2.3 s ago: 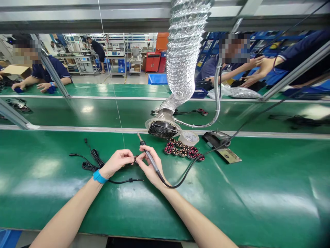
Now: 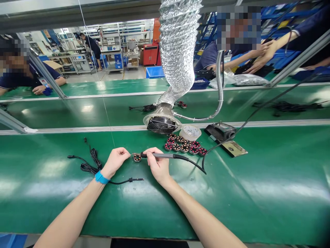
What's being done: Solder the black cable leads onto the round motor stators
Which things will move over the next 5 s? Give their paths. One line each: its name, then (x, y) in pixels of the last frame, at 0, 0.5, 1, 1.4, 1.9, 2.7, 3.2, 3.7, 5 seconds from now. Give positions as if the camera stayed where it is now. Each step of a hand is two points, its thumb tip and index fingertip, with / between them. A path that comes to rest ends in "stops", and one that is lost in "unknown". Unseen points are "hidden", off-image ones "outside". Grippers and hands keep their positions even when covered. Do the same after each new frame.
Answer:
grey soldering iron: (157, 156) (155, 156) (158, 154) (157, 155) (158, 155) (147, 154) (140, 155) (139, 155) (159, 156)
right hand: (148, 151)/(144, 155) (146, 151)/(143, 155) (148, 150)/(144, 154) (147, 151)/(144, 155) (149, 150)/(145, 153) (140, 150)/(137, 146) (136, 155)/(130, 147) (135, 156)/(129, 147) (150, 151)/(146, 154)

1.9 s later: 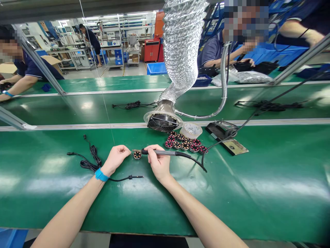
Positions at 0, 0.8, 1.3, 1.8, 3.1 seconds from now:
grey soldering iron: (159, 152) (148, 152) (140, 153) (139, 153) (159, 153)
right hand: (149, 148)/(145, 151) (140, 148)/(137, 143) (136, 153)/(130, 145) (135, 154)/(129, 145) (150, 149)/(146, 151)

